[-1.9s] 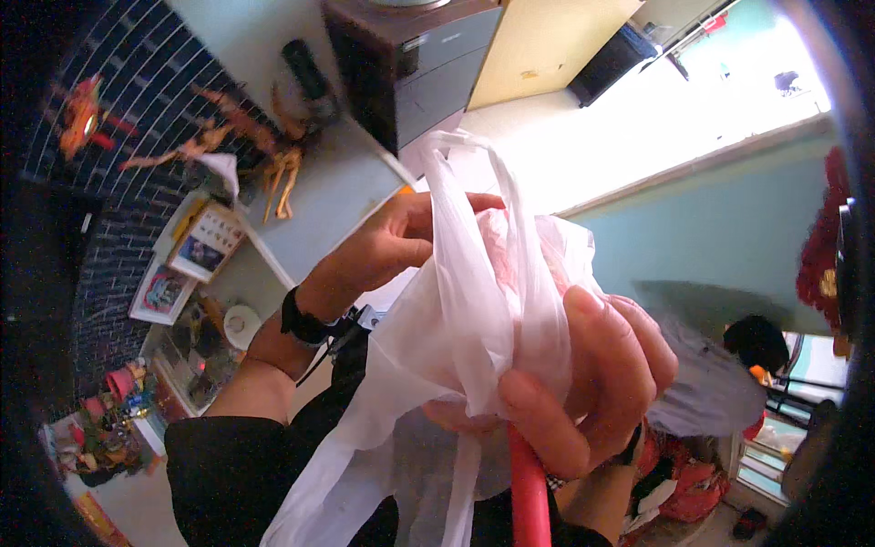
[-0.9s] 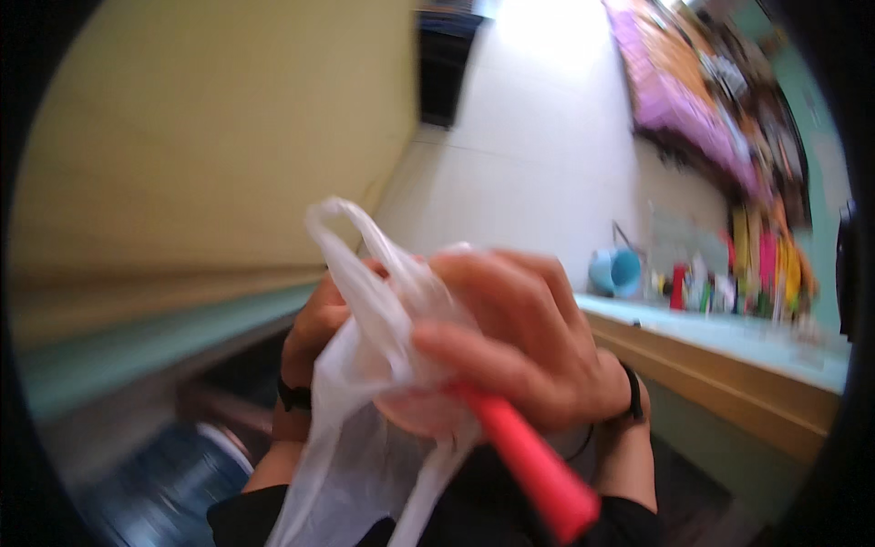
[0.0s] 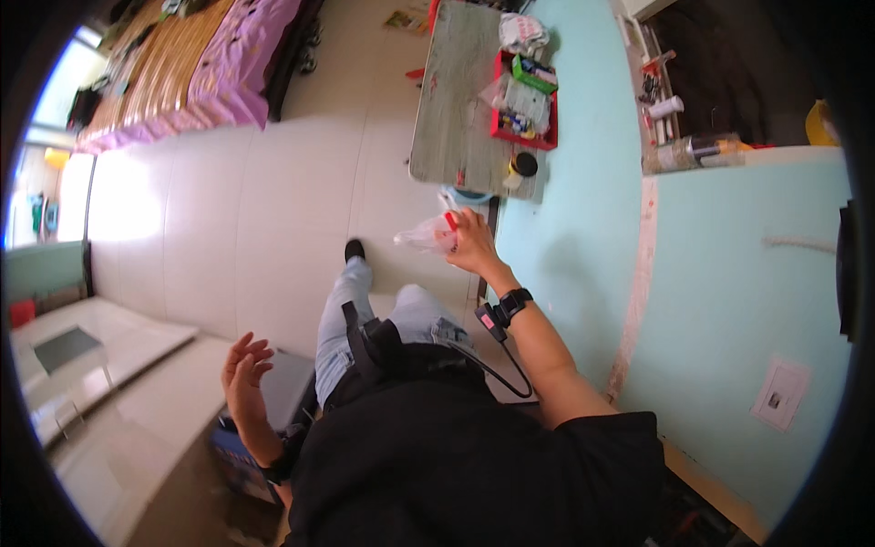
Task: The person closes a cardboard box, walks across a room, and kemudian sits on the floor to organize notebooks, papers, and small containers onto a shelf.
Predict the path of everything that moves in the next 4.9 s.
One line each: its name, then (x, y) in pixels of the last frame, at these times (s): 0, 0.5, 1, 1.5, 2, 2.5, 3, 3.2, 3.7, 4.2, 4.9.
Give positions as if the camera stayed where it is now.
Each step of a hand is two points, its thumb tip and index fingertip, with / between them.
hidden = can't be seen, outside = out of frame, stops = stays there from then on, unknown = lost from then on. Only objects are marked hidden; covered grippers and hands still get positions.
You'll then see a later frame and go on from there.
white plastic bag bundled with a red stick: (431, 234) (469, 153) (457, 150) (465, 142) stops
left hand: (242, 355)/(242, 335) (246, 34)/(258, 35) outside outside outside outside outside outside (454, 3)/(456, 5) (453, 19)/(453, 20) outside
right hand: (450, 252)/(451, 221) (457, 167)/(486, 165) (429, 197)/(447, 211) (323, 81)/(320, 84) outside outside outside outside outside outside outside

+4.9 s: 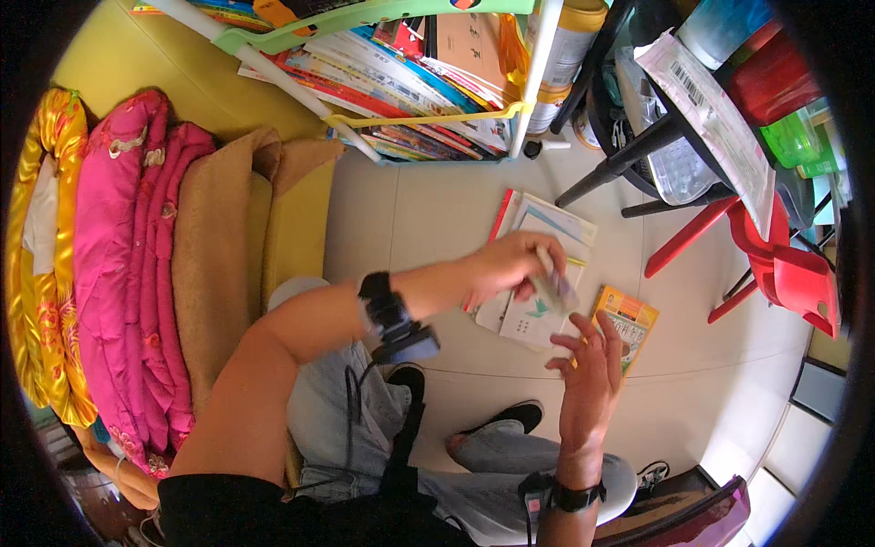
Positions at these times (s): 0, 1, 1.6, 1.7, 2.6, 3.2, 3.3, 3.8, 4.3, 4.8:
small clear plastic box: (554, 287) (442, 162) (393, 113) (395, 111) (445, 112) stops
small white exercise book with green crane and yellow spine: (533, 312) (533, 312) (533, 312) (533, 312) (533, 312) (533, 312) (533, 312) (531, 288) (515, 321) (473, 320)
left hand: (539, 292)/(556, 291) (477, 181)/(480, 163) (427, 125)/(434, 111) (427, 125)/(434, 112) (426, 128)/(435, 113) (461, 165)/(473, 153) (464, 170)/(476, 160) (477, 190)/(493, 178) (493, 203)/(508, 193) (511, 251)/(545, 223)
right hand: (597, 332)/(596, 308) (524, 188)/(529, 180) (471, 121)/(460, 114) (467, 121)/(458, 113) (532, 189)/(530, 167) (549, 328)/(567, 336) (550, 328)/(565, 338) (561, 280)/(567, 257) (567, 299)/(568, 287) (598, 305)/(591, 275)

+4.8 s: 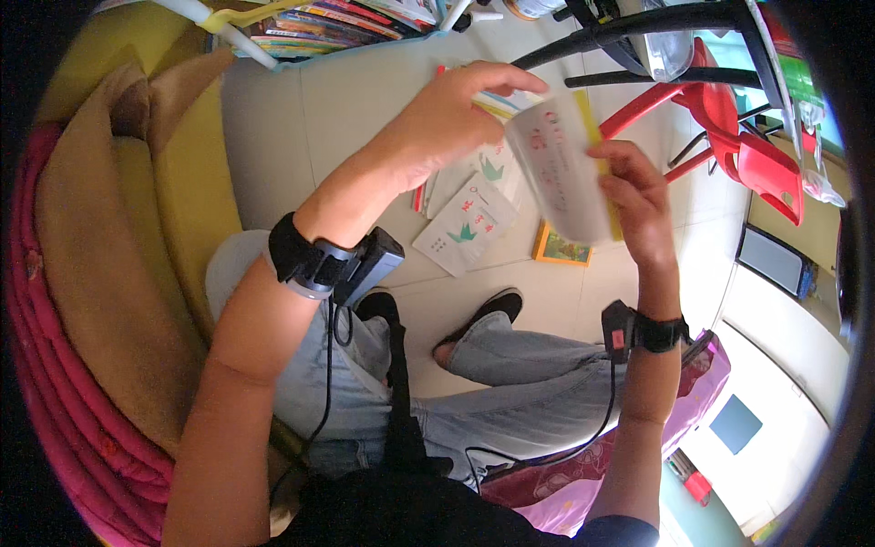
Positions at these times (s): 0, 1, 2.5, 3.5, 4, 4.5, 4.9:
small white exercise book with green crane and yellow spine: (465, 226) (465, 226) (546, 109) (446, 60) (497, 95) outside outside
small white exercise book with green crane and yellow spine: (563, 171) (556, 155) (556, 78) (458, 77) (499, 107) (448, 6) (508, 10)
left hand: (498, 130)/(535, 92) (502, 130)/(500, 93) (515, 136)/(513, 103) outside (434, 24)/outside outside outside
right hand: (608, 185)/(594, 151) (643, 148)/(608, 108) (599, 123)/(606, 112) (530, 76)/(523, 57) (573, 74)/(540, 79) (540, 41)/(533, 24) (602, 87)/(602, 67)

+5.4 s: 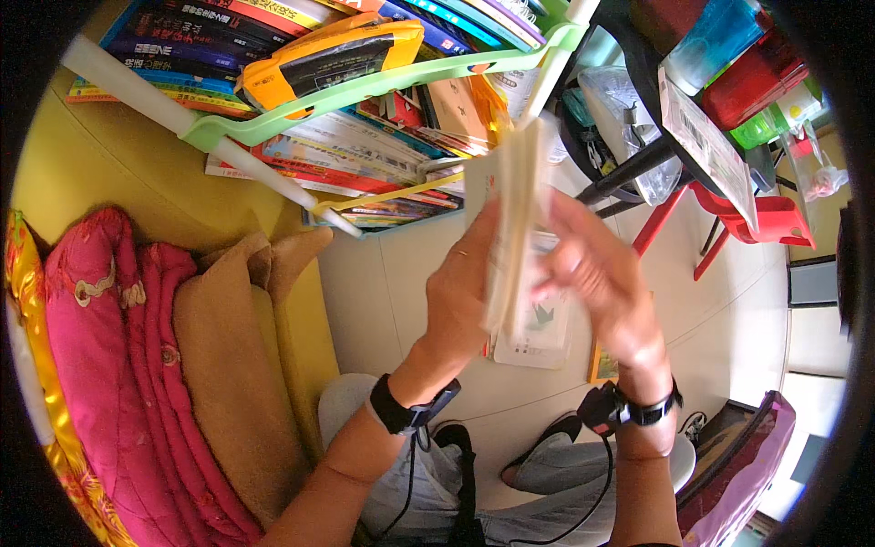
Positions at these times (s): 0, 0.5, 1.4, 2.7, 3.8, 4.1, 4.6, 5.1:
small white exercise book with green crane and yellow spine: (509, 226) (421, 187) (450, 160) (424, 107) (450, 86) (433, 97) stops
small white exercise book with green crane and yellow spine: (520, 226) (427, 187) (450, 160) (424, 107) (450, 86) (433, 97) stops
orange-handled scissors: (492, 107) (478, 95) (556, 226) (512, 209) (557, 188) (551, 173) (482, 102) (482, 99)
left hand: (496, 260)/(475, 195) (392, 232)/(389, 187) (447, 172)/(433, 157) (454, 105)/(438, 109) (422, 80)/(398, 73) (437, 137)/(400, 125) (436, 261)/(429, 241) (457, 256)/(459, 236)
right hand: (557, 214)/(541, 172) (478, 134)/(480, 110) (569, 259)/(568, 249) (515, 233)/(512, 225) (566, 241)/(564, 222) (552, 232)/(543, 203) (492, 132)/(491, 105) (493, 149)/(494, 118)

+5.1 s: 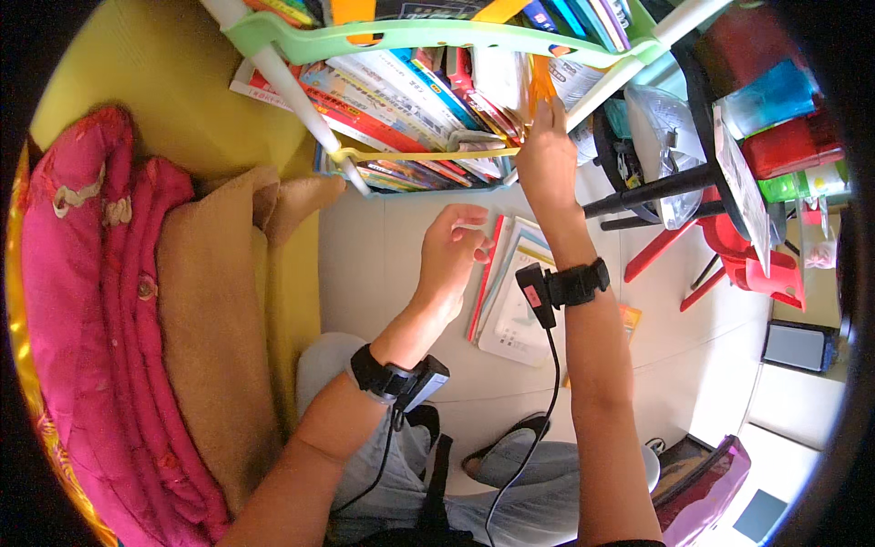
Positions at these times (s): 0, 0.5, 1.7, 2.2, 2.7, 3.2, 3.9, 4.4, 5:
clear zip pouch with yellow strip: (535, 276) (535, 276) (526, 288) (601, 341) (614, 334) stops
large white math exercise book with green crane: (517, 312) (517, 312) (517, 312) (517, 312) (536, 300) (539, 324) (527, 326) (519, 323) (533, 323)
left hand: (481, 233)/(486, 214) (463, 205)/(466, 190) (491, 278)/(494, 274) (486, 337)/(502, 325) (507, 284)/(500, 287) (514, 282)/(506, 288) (510, 289)/(501, 295) (495, 283)/(488, 286) (500, 280)/(498, 277)
right hand: (537, 137)/(547, 107) (568, 237)/(568, 225) (557, 280)/(563, 266) (628, 328)/(641, 311) (555, 336)/(549, 332) (567, 338)/(552, 343) (559, 338)/(545, 345) (552, 346)/(541, 352) (565, 378)/(558, 366)

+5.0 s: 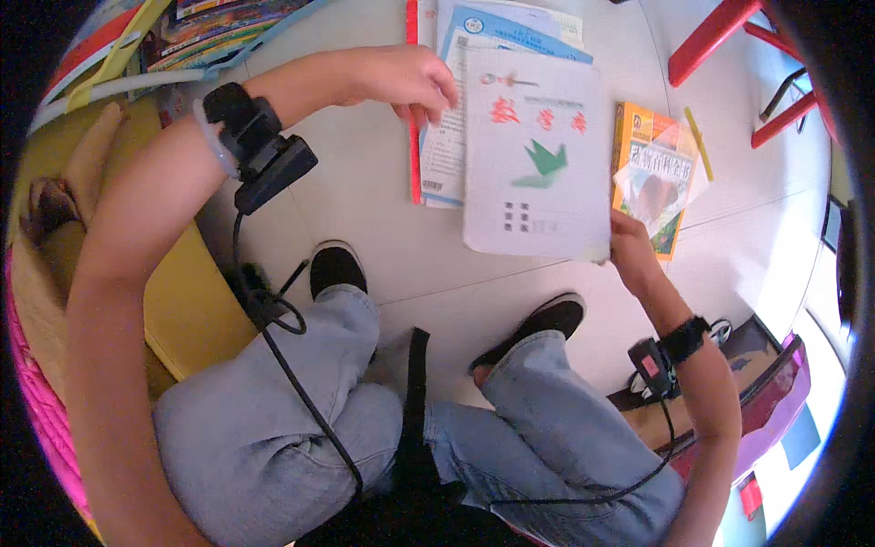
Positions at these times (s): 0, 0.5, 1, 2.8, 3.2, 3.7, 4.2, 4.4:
large white math exercise book with green crane: (536, 157) (539, 135) (517, 130) (552, 189) (596, 227) (582, 199) (610, 207) (647, 242)
stack of blue and white test papers: (472, 62) (472, 62) (469, 49) (547, 132) (567, 177) (546, 164) (564, 155) (582, 183)
left hand: (440, 95)/(443, 94) (473, 60)/(466, 50) (466, 75)/(452, 58) (544, 154)/(541, 142) (585, 146)/(586, 138) (581, 95)/(565, 100) (571, 52)/(584, 116) (588, 66)/(598, 120)
right hand: (601, 243)/(589, 225) (591, 222)/(580, 208) (585, 144)/(580, 144) (595, 171)/(586, 149) (603, 165)/(584, 147) (607, 174)/(601, 166) (611, 150)/(590, 133) (611, 153)/(591, 148)

